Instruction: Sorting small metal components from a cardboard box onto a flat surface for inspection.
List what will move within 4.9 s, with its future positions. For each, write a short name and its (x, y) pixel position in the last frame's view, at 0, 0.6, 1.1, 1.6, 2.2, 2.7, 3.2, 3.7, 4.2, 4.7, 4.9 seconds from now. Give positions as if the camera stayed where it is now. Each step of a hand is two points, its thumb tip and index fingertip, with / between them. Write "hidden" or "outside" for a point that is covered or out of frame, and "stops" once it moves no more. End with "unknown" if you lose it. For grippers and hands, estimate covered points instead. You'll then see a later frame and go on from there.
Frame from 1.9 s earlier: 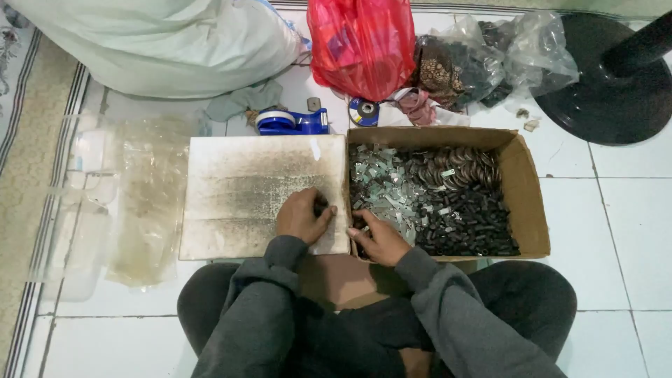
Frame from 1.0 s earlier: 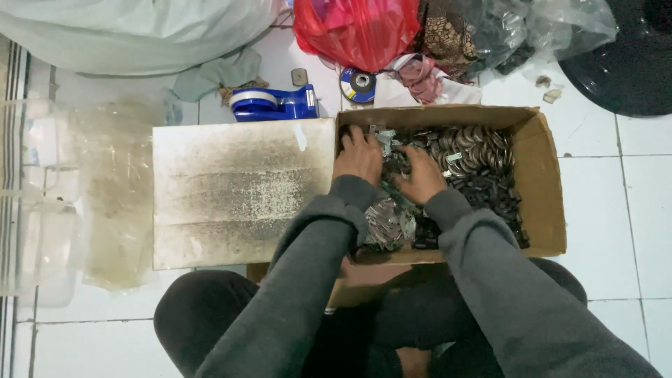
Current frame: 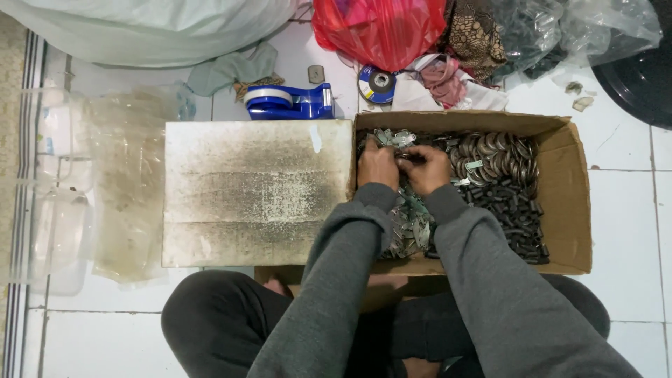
handful of small metal plates: (402, 158) (406, 157) (414, 156) (331, 165) (277, 183) (273, 200) (278, 195) stops
left hand: (389, 156)/(392, 155) (397, 146)/(392, 143) (406, 143)/(402, 140) (337, 148)/(335, 142) (285, 172)/(286, 164) (267, 203)/(269, 159) (285, 195)/(273, 166) (388, 178)/(382, 158) (384, 161)/(382, 134) (385, 156)/(384, 141) (381, 157)/(377, 138)
right hand: (399, 161)/(404, 151) (409, 152)/(410, 145) (418, 143)/(422, 134) (337, 152)/(342, 142) (282, 177)/(287, 167) (302, 199)/(290, 168) (303, 190)/(298, 170) (398, 156)/(402, 142) (411, 185)/(407, 142) (405, 171)/(399, 148) (402, 172)/(397, 149)

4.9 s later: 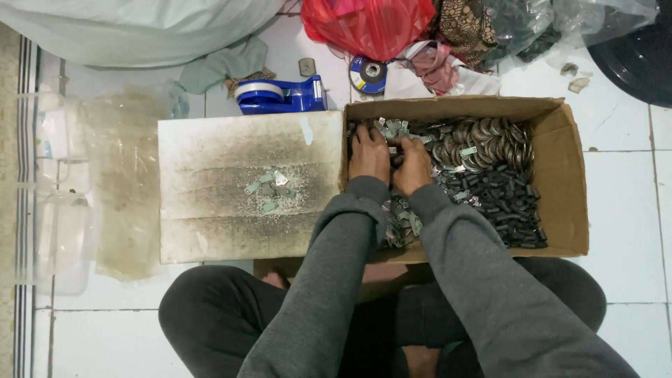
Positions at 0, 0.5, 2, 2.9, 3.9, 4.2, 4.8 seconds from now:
handful of small metal plates: hidden (396, 155) (280, 169) (265, 179) hidden hidden hidden
left hand: (376, 150)/(371, 131) (380, 151)/(380, 144) (281, 173)/(274, 161) (264, 192)/(256, 165) (382, 162)/(375, 137) (379, 156)/(376, 124) (377, 149)/(381, 143)
right hand: (398, 163)/(392, 140) (394, 156)/(389, 145) (282, 171)/(284, 158) (274, 191)/(261, 166) (401, 162)/(402, 134) (399, 175)/(393, 133) (398, 160)/(390, 148)

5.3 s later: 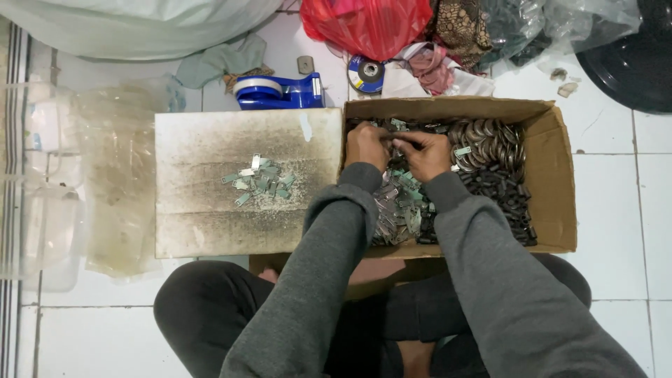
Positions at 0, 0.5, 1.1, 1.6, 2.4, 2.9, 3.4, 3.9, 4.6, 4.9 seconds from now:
handful of small metal plates: (391, 142) (396, 128) (327, 128) (273, 161) (264, 177) hidden hidden hidden hidden hidden
left hand: (384, 136)/(388, 134) (392, 122)/(387, 114) (321, 122)/(313, 112) (269, 153)/(265, 144) (266, 214)/(248, 155) (270, 187)/(267, 161) (359, 152)/(361, 126) (377, 169)/(369, 129) (370, 143)/(370, 129) (371, 143)/(373, 126)
right hand: (398, 139)/(395, 130) (400, 123)/(403, 113) (330, 122)/(332, 110) (275, 155)/(271, 144) (279, 205)/(270, 150) (279, 187)/(267, 163) (372, 138)/(368, 123) (396, 179)/(397, 132) (390, 164)/(380, 132) (394, 157)/(385, 137)

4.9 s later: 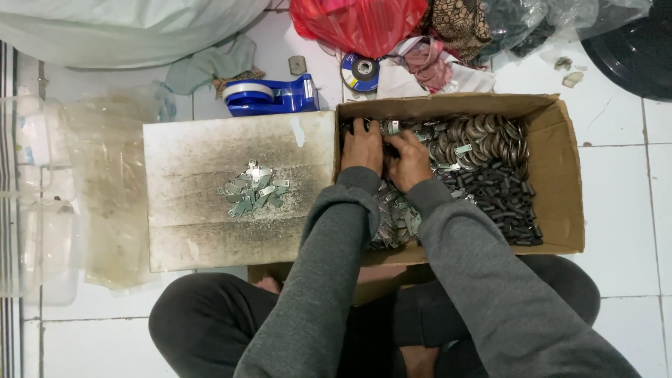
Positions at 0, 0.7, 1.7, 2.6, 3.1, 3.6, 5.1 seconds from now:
handful of small metal plates: (388, 147) (392, 138) (397, 130) (389, 126) (294, 147) (254, 168) hidden
left hand: (370, 144)/(372, 126) (382, 133)/(387, 127) (384, 122)/(388, 116) (374, 122)/(370, 113) (281, 146)/(277, 136) (248, 169)/(247, 156) (371, 156)/(372, 139)
right hand: (395, 157)/(384, 137) (394, 136)/(399, 127) (396, 132)/(403, 123) (393, 127)/(403, 115) (293, 151)/(304, 134) (254, 183)/(255, 167) (391, 144)/(391, 129)

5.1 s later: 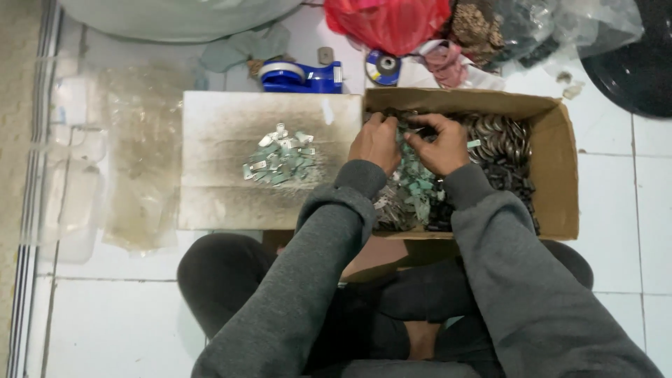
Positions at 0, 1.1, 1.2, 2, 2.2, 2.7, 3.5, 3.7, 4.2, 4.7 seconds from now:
handful of small metal plates: hidden (402, 144) (404, 145) (411, 134) (414, 128) (415, 130) (368, 127) (329, 135) (283, 140) (278, 148)
left hand: (391, 142)/(393, 126) (387, 139)/(392, 133) (389, 138)/(394, 136) (403, 123)/(403, 116) (404, 115)/(400, 114) (401, 118)/(405, 114) (351, 115)/(357, 111) (314, 121)/(320, 117) (269, 136)/(273, 128) (254, 142)/(258, 123)
right hand: (409, 133)/(410, 118) (405, 155)/(402, 133) (407, 155)/(405, 137) (423, 127)/(421, 126) (424, 125)/(424, 126) (432, 112)/(425, 113) (383, 101)/(378, 106) (337, 117)/(334, 117) (288, 145)/(283, 133) (298, 146)/(291, 131)

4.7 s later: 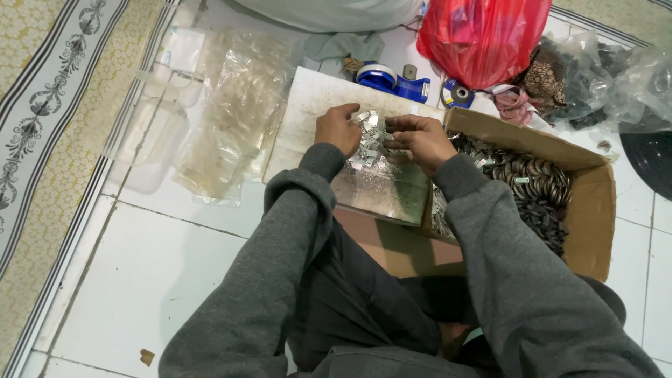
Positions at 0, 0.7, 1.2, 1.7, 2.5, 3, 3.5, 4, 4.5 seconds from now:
left hand: (351, 124)/(356, 109) (347, 182)/(352, 108) (355, 158)/(363, 121) (395, 144)/(406, 105) (449, 164)/(452, 138) (443, 169)/(450, 140) (451, 154)/(453, 148) (445, 148)/(441, 141) (464, 138)/(453, 141)
right hand: (394, 136)/(387, 122) (353, 168)/(382, 111) (360, 147)/(359, 126) (408, 129)/(412, 108) (457, 181)/(469, 141) (457, 174)/(460, 150) (469, 158)/(473, 149) (454, 160)/(461, 147) (465, 146)/(466, 139)

